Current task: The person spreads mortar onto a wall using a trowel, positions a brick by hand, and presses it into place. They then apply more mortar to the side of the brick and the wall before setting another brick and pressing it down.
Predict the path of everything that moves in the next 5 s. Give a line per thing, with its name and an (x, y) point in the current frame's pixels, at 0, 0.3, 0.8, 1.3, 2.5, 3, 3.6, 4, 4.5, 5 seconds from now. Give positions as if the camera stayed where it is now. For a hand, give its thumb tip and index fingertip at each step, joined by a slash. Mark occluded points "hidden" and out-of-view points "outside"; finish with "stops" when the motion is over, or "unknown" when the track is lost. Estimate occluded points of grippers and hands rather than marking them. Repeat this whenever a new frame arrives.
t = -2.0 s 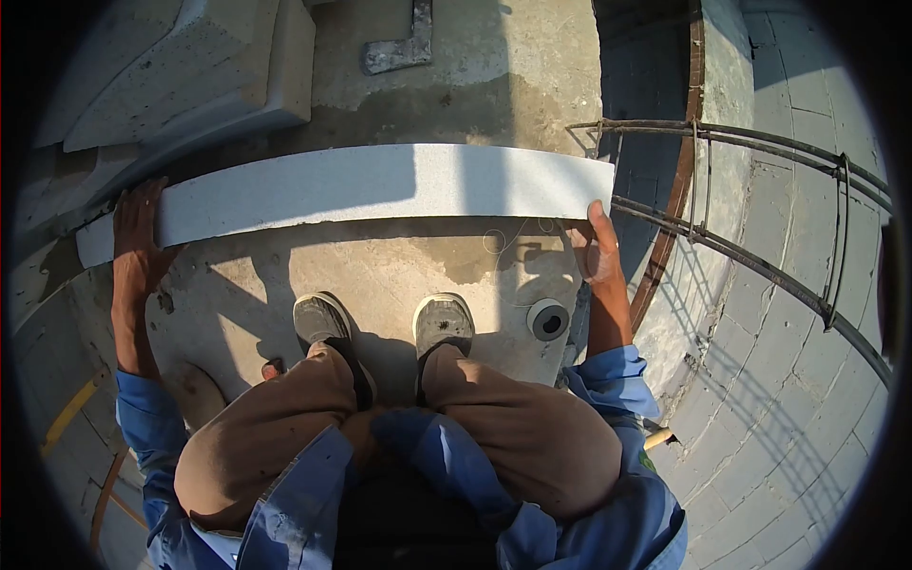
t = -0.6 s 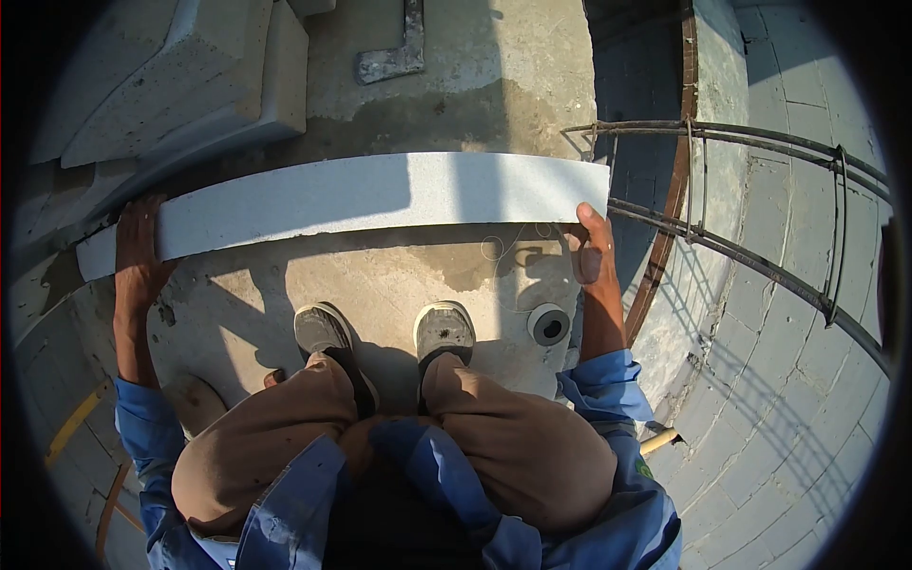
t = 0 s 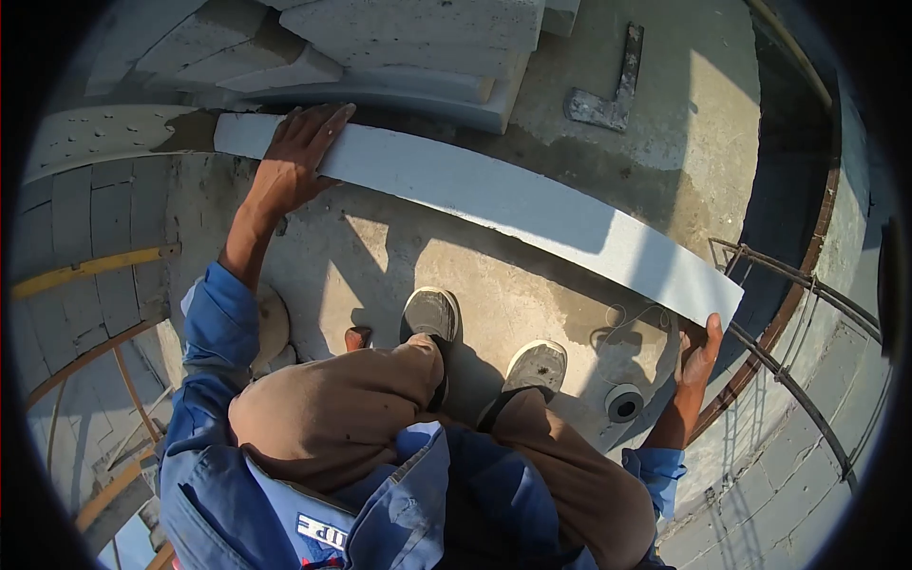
long white concrete block: (527, 211) (517, 204) (520, 206) (525, 208) (524, 200) (527, 200) (492, 215) (379, 274) (211, 362) (211, 362)
left hand: (334, 178)/(351, 107) (328, 180)/(343, 106) (339, 164)/(318, 105) (458, 270)/(451, 202) (462, 257)/(474, 208) (461, 258)/(473, 206) (444, 349)/(454, 293) (420, 364)/(422, 321) (363, 360)/(358, 322) (309, 359)/(309, 335)
right hand: (716, 316)/(699, 292) (718, 319)/(700, 294) (714, 320)/(692, 298) (716, 318)/(688, 293) (718, 317)/(674, 302) (721, 318)/(683, 297) (749, 306)/(767, 284) (634, 311)/(684, 261) (405, 303)/(398, 225) (218, 297)/(196, 257)

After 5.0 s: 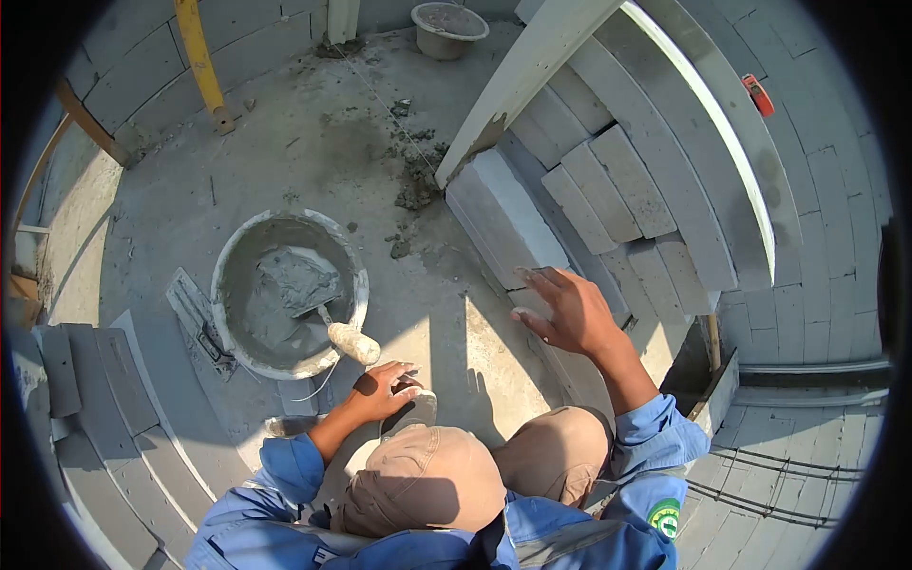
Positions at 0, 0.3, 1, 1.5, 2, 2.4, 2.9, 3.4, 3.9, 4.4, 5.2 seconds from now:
mortar trowel with pale handle: (323, 313) (323, 313) (315, 316) (307, 298) (299, 312) (305, 322) (367, 295) (484, 230) (469, 154) (430, 183) (498, 144)
mortar bucket with wire handle: (289, 295) (289, 295) (289, 295) (289, 295) (289, 295) (300, 293) (319, 281) (283, 291) (276, 293) stops
hand tool with red-orange grip: (302, 425) (302, 425) (326, 423) (322, 414) (326, 421) stops
left hand: (417, 392)/(413, 369) (407, 385)/(402, 364) (368, 421)/(370, 405) (337, 419)/(334, 411) (259, 396)/(258, 386) (218, 303)/(220, 280) (228, 274)/(220, 251) (213, 286)/(216, 266) (208, 299)/(220, 288) stops
right hand: (522, 314)/(525, 269) (476, 335)/(475, 289) (344, 357)/(343, 324) (387, 302)/(373, 279) (341, 309)/(320, 295) (346, 328)/(327, 311) (408, 332)/(395, 295) (446, 275)/(463, 255) (422, 188)/(468, 176) (407, 235)/(452, 204) (470, 190)/(487, 170)

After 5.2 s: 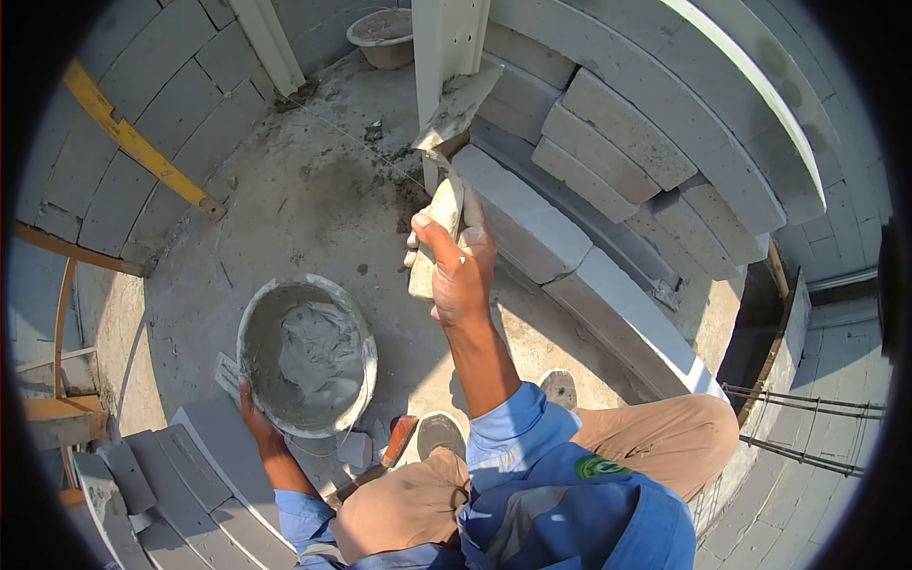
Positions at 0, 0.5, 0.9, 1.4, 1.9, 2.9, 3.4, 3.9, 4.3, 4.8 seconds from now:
mortar trowel with pale handle: (443, 150) (440, 151) (454, 96) (359, 367) (345, 384) (434, 177) (431, 141) (433, 165) (404, 218) (352, 374)
mortar bucket with wire handle: (306, 355) (307, 355) (306, 354) (325, 347) (347, 342) (312, 350) (311, 349) (311, 350) (314, 347) (347, 344)
left hand: (242, 380)/(256, 363) (243, 379)/(257, 362) (242, 381)/(255, 363) (267, 371)/(259, 349) (294, 359)/(285, 331) (243, 377)/(253, 359) (247, 377)/(251, 359) (248, 376)/(253, 357) (251, 374)/(250, 357) (293, 363)/(284, 332)
right hand: (420, 220)/(440, 186) (409, 169)/(424, 161) (423, 131)/(443, 111) (399, 398)/(386, 374) (379, 396)/(366, 390) (414, 207)/(431, 187) (409, 189)/(430, 161) (412, 193)/(421, 180) (405, 281)/(405, 235) (363, 383)/(363, 380)

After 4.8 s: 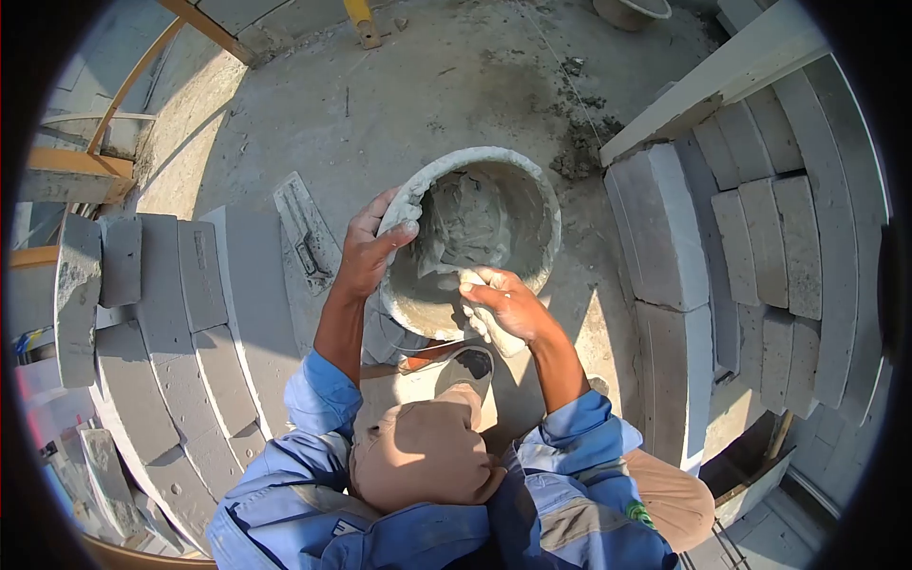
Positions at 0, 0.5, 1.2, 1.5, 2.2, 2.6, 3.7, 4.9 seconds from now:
mortar trowel with pale handle: (453, 274) (464, 299) (676, 178) (672, 132) (697, 138) (688, 155) (459, 286) (449, 297)
mortar bucket with wire handle: (469, 242) (458, 229) (415, 218) (414, 217) (413, 216) (411, 216) (446, 224) (485, 245)
left hand: (409, 229)/(410, 191) (376, 194)/(393, 172) (328, 200)/(349, 189) (332, 202)/(349, 191) (331, 201)/(350, 189) (329, 199)/(348, 191) (369, 211)/(373, 181) (430, 233)/(432, 192)
right hand: (462, 291)/(457, 286) (503, 339)/(477, 324) (642, 213)/(655, 193) (630, 145)/(659, 140) (672, 141)/(670, 138) (670, 159)/(670, 147) (493, 311)/(475, 295) (475, 315)/(461, 308)

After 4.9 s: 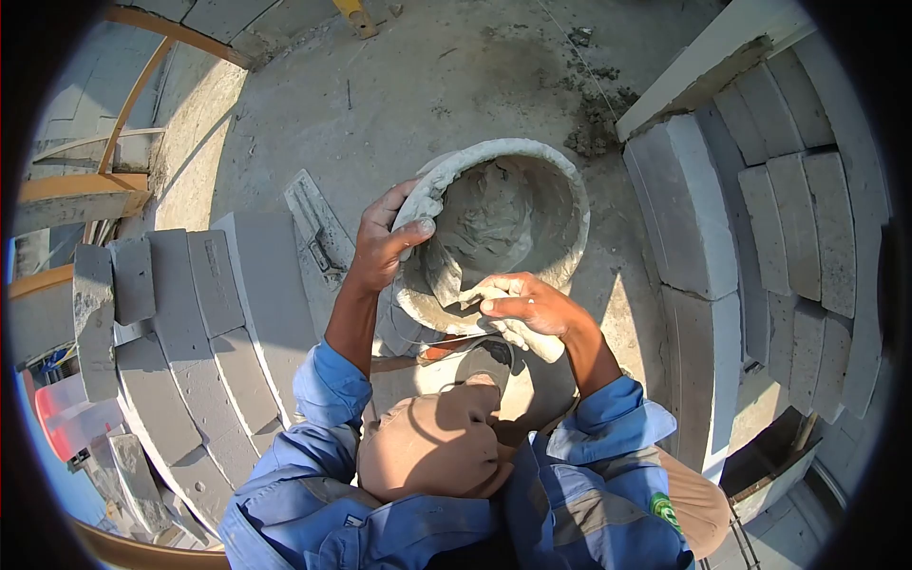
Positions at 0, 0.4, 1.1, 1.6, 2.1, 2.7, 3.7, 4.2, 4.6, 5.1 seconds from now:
mortar trowel with pale handle: (456, 292) (506, 293) (694, 118) (767, 74) (701, 118) (765, 91) (663, 112) (474, 252) (480, 279) (502, 283)
mortar bucket with wire handle: (489, 237) (472, 216) (429, 207) (428, 208) (429, 207) (428, 206) (430, 207) (426, 202) (433, 207) (491, 236)
left hand: (427, 228)/(430, 184) (372, 185)/(388, 161) (343, 199)/(357, 183) (337, 196)/(359, 182) (341, 198)/(355, 184) (343, 198)/(358, 183) (344, 199)/(361, 183) (342, 198)/(361, 183) (344, 198)/(362, 182) (431, 234)/(425, 193)
right hand: (483, 310)/(471, 302) (536, 333)/(504, 318) (669, 138)/(668, 127) (745, 85)/(741, 77) (681, 136)/(671, 128) (748, 95)/(728, 87) (639, 161)/(647, 140) (465, 296)/(484, 244) (612, 331)/(635, 293) (524, 314)/(537, 292)

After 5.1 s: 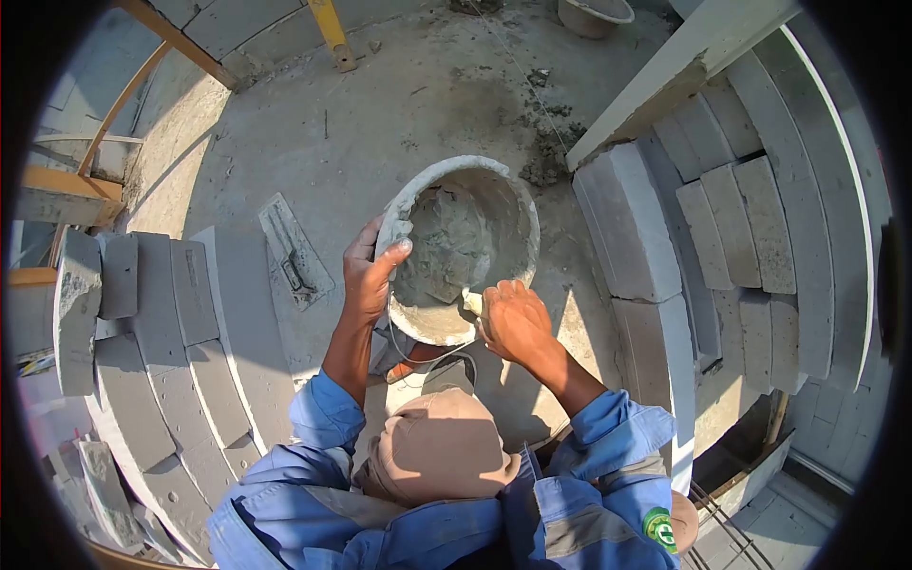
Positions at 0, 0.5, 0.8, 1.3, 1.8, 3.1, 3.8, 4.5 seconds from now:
mortar trowel with pale handle: (465, 292) (478, 283) (475, 288) (671, 225) (670, 201) (712, 336) (679, 357) (664, 377)
mortar bucket with wire handle: (456, 249) (473, 257) (475, 249) (404, 232) (399, 232) hidden (392, 229) (391, 227)
left hand: (404, 246)/(399, 212) (437, 253)/(431, 217) (421, 237)/(416, 207) (325, 216)/(336, 203) (319, 218)/(333, 207) unknown
right hand: (485, 323)/(496, 303) (490, 330)/(495, 299) (490, 356)/(491, 320) (654, 283)/(657, 264) (659, 245)/(671, 242) (685, 381)/(691, 373) (666, 388)/(656, 389) (649, 403)/(635, 400)

